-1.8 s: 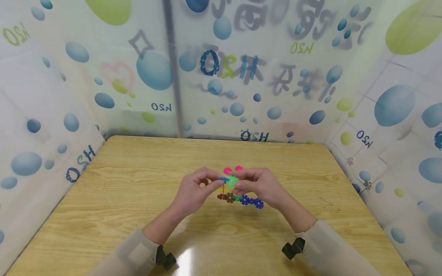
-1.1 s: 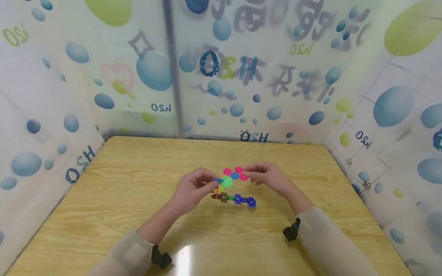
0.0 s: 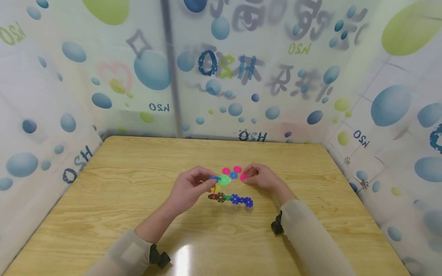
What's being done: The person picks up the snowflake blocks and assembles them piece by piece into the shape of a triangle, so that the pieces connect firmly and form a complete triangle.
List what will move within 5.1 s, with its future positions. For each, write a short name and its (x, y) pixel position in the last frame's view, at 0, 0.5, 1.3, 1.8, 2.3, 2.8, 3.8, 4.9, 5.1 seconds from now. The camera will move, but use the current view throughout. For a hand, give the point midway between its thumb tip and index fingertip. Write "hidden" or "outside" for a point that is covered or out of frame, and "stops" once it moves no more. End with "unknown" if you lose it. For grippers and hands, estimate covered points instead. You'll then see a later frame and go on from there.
pink snowflake block: (244, 177) (248, 176) (237, 181) (235, 178) (235, 178) (231, 182) stops
right hand: (240, 177) (244, 175) (235, 180) (234, 178) (234, 178) (230, 183) (238, 171) (235, 184) (233, 182)

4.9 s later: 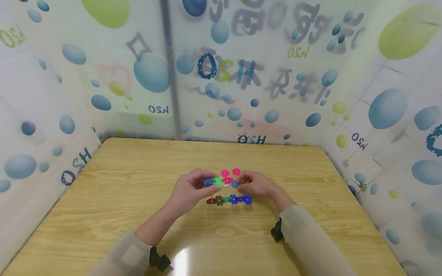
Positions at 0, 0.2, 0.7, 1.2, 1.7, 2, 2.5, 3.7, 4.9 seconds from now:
left hand: (215, 183) (216, 184) (217, 186) (218, 186) (218, 187) (218, 186) (219, 187) (226, 185) (219, 183)
right hand: (233, 186) (232, 184) (237, 182) (240, 177) (238, 182) (237, 183) (237, 183) (234, 182) (237, 170)

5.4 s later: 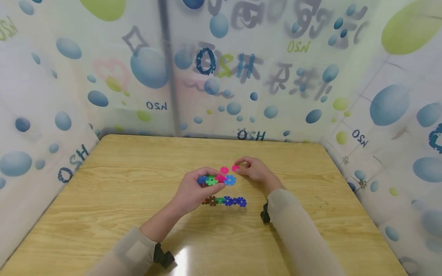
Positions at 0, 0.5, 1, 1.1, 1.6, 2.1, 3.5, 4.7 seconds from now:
pink snowflake block: (235, 168) (242, 173) (245, 178) (245, 180) (241, 181) (240, 182) (233, 179) (232, 181)
right hand: (232, 167) (238, 173) (244, 178) (243, 179) (240, 182) (238, 184) (225, 179) (225, 185)

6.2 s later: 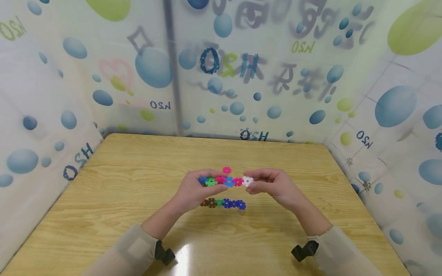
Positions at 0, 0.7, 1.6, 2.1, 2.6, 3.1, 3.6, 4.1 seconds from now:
multicolored snowflake block assembly: (215, 199) (218, 199) (216, 196) (215, 192) (210, 187) (216, 186) (224, 185) (228, 195)
pink snowflake block: (220, 179) (221, 180) (217, 175) (212, 168) (200, 158) (203, 156) (214, 168) (217, 184)
light blue snowflake block: (229, 182) (230, 181) (226, 176) (221, 169) (209, 156) (210, 153) (220, 162) hidden
pink snowflake block: (238, 182) (239, 181) (235, 175) (230, 168) (216, 151) (218, 147) (226, 155) (220, 168)
white snowflake block: (248, 181) (247, 181) (244, 175) (239, 167) (225, 147) (225, 141) (233, 149) (223, 160)
left hand: (223, 183) (224, 183) (219, 176) (215, 170) (203, 159) (206, 155) (213, 162) (218, 171)
right hand: (244, 180) (243, 179) (244, 174) (248, 174) (246, 177) (228, 187) (237, 181) (240, 185)

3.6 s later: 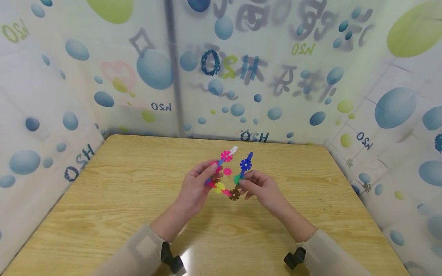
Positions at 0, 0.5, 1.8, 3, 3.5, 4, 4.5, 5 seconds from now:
multicolored snowflake block assembly: (225, 186) (228, 196) (221, 197) (220, 201) (225, 204) (229, 206) stops
pink snowflake block: (215, 169) (217, 185) hidden hidden hidden hidden hidden hidden
pink snowflake block: (227, 156) (220, 169) (207, 178) (209, 182) (218, 184) (223, 186) stops
white snowflake block: (233, 150) (224, 160) (210, 172) (212, 176) (222, 179) (228, 182) stops
pink snowflake block: (227, 172) (227, 172) (227, 172) (231, 171) (246, 161) (238, 172) (233, 175) (231, 176)
left hand: (214, 163) (218, 172) (221, 180) (222, 184) (230, 188) (236, 190) (236, 191) (239, 188)
right hand: (237, 182) (241, 186) (237, 172) (227, 171) (243, 160) (238, 171) (232, 174) (231, 174)

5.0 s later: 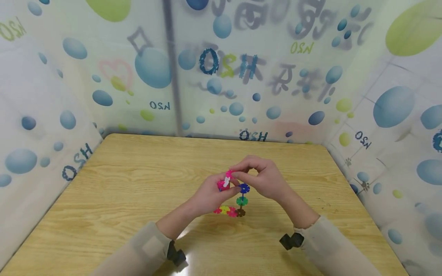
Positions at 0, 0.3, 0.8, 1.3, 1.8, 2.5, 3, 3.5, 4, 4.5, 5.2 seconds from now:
multicolored snowflake block assembly: (228, 205) (227, 205) (229, 201) (228, 198) (228, 197) (229, 197) (229, 198) (230, 199) (230, 200) (230, 199) (234, 189)
pink snowflake block: hidden hidden hidden hidden hidden hidden hidden (219, 191) (218, 193) (217, 191) (225, 183)
light blue snowflake block: hidden hidden hidden hidden hidden hidden hidden hidden (222, 186) (221, 185) (227, 177)
pink snowflake block: (222, 185) (223, 186) (222, 181) (219, 178) (222, 181) (225, 182) (225, 183) (225, 180) (225, 180) (224, 179) (230, 171)
white snowflake block: (227, 182) (226, 182) (225, 178) (222, 175) (226, 178) (227, 179) (225, 178) (228, 173) (229, 173) (228, 171) (235, 164)
pink snowflake block: (229, 176) (228, 176) (229, 171) (225, 167) (230, 171) (231, 171) (230, 171) (233, 166) (233, 166) (232, 165) (239, 157)
left hand: (238, 187) (238, 188) (236, 185) (234, 180) (228, 168) (230, 168) (227, 174) (228, 162) (227, 163) (226, 162) (220, 181)
right hand: (229, 173) (228, 175) (234, 164) (238, 182) (235, 184) (233, 186) (233, 186) (234, 183) (234, 184) (235, 182) (241, 176)

